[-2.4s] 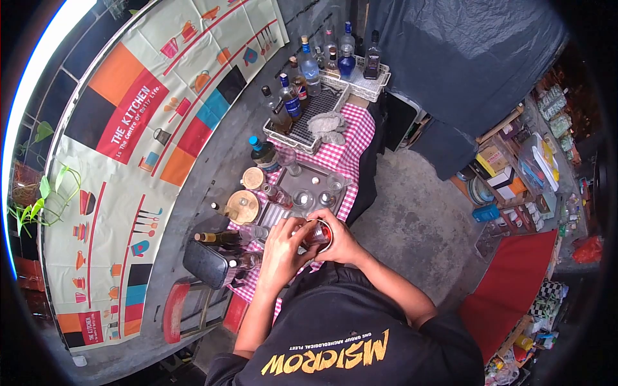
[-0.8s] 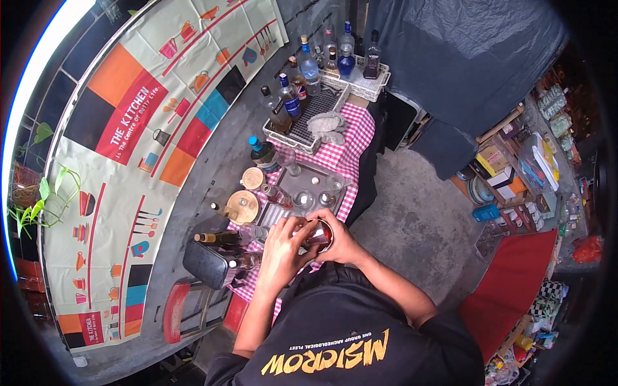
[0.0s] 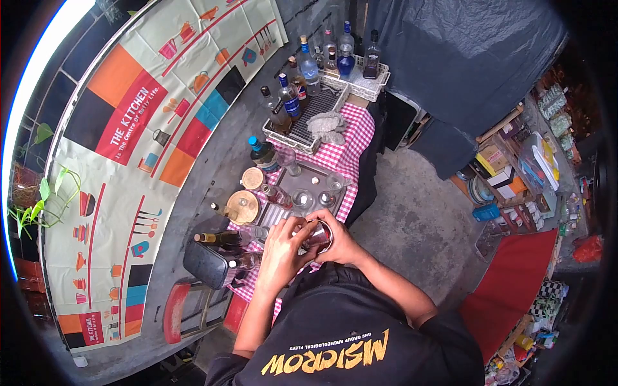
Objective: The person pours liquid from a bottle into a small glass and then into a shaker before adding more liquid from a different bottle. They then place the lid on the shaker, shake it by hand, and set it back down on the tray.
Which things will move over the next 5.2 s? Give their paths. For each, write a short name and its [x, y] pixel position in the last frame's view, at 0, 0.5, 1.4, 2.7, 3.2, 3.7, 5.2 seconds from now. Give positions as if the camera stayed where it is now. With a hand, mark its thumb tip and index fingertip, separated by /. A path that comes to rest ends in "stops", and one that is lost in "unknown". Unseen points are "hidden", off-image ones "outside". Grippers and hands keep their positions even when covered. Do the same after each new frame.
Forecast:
small clear shot glass: [313, 235] [308, 234] [283, 227] [263, 237] [253, 234] [247, 238] [264, 224]
metal cocktail shaker cup: [323, 235] [323, 233] [314, 224] [315, 229] stops
glass bottle of red liquor with white neck label: [278, 195] [278, 195] [278, 195] [278, 195] [279, 197] [276, 188] [323, 189]
left hand: [315, 251]/[316, 221] [308, 250]/[312, 220] [288, 239]/[278, 218] [268, 248]/[256, 230] [260, 245]/[246, 228] [253, 247]/[239, 230] [275, 237]/[257, 209]
right hand: [313, 259]/[309, 218] [314, 253]/[314, 215] [307, 243]/[307, 210] [314, 239]/[312, 216] [279, 213]/[280, 183] [272, 204]/[276, 184] [347, 207]/[327, 167]

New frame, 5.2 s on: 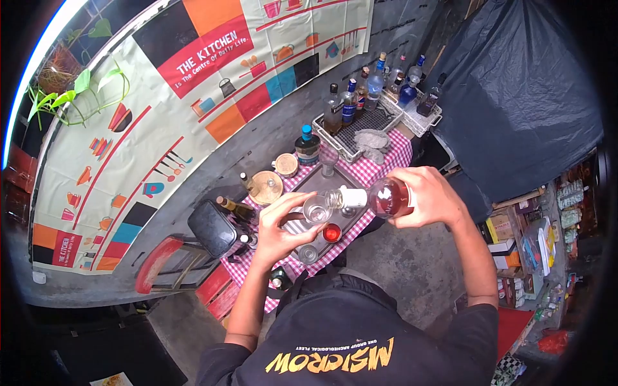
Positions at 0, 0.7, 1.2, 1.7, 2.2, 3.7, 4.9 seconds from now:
small clear shot glass: [316, 210] [324, 212] [330, 211] [333, 208] [333, 206] [336, 203] [337, 200]
glass bottle of red liquor with white neck label: [382, 198] [391, 198] [396, 196] [399, 194] [399, 191] [403, 189] [404, 195]
left hand: [320, 226]/[315, 194] [328, 229]/[324, 195] [331, 226]/[329, 193] [333, 224]/[332, 192] [333, 222]/[333, 190] [334, 220]/[334, 187] [340, 221]/[336, 184]
right hand: [396, 221]/[391, 181] [408, 217]/[404, 182] [413, 216]/[410, 181] [416, 214]/[413, 178] [417, 212]/[414, 176] [419, 210]/[418, 175] [411, 221]/[405, 183]

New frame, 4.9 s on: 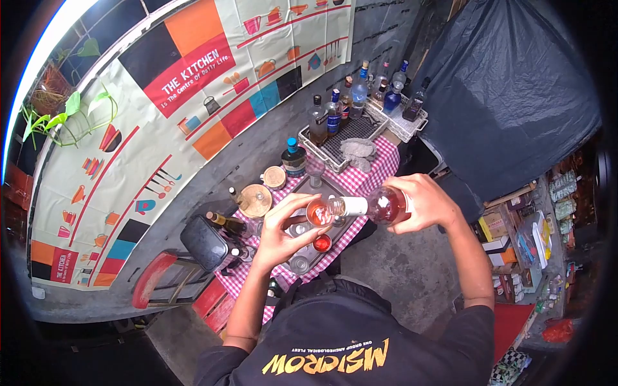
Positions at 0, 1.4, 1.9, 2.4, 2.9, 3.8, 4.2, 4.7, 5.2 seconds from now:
small clear shot glass: [320, 212] [262, 220] [265, 218] [273, 214] [287, 219] [294, 224] [299, 227] stops
metal cocktail shaker cup: [322, 243] [322, 243] [322, 243] [322, 243] [322, 242] [321, 243] [318, 234] [315, 229] [316, 230]
glass bottle of red liquor with white neck label: [382, 206] [294, 188] [291, 198] stops
left hand: [324, 233]/[318, 197] [269, 232]/[257, 212] [270, 231]/[259, 209] [277, 228]/[268, 204] [290, 232]/[283, 209] [297, 238]/[290, 213] [300, 241]/[294, 217] [302, 241]/[294, 214] [303, 242]/[298, 214]
right hand: [394, 229]/[387, 192] [287, 204]/[293, 182] [287, 212]/[290, 190] [291, 212]/[296, 186] [320, 254]/[320, 226] [318, 254]/[320, 233] [307, 248]/[311, 221] [300, 246]/[307, 212] [303, 250]/[306, 213]

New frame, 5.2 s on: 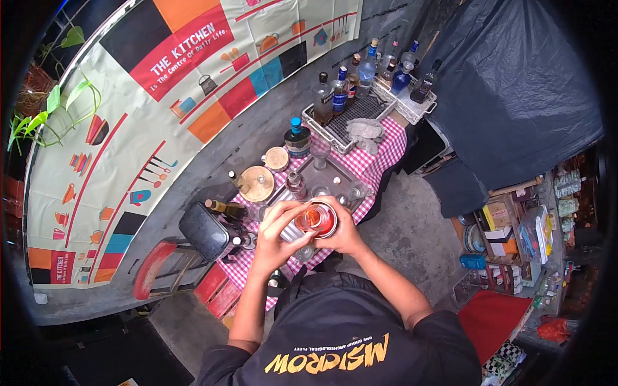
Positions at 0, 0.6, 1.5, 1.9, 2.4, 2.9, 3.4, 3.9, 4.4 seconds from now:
left hand: [311, 234]/[305, 205] [315, 236]/[315, 205] [317, 238]/[318, 205] [316, 238]/[318, 206] stops

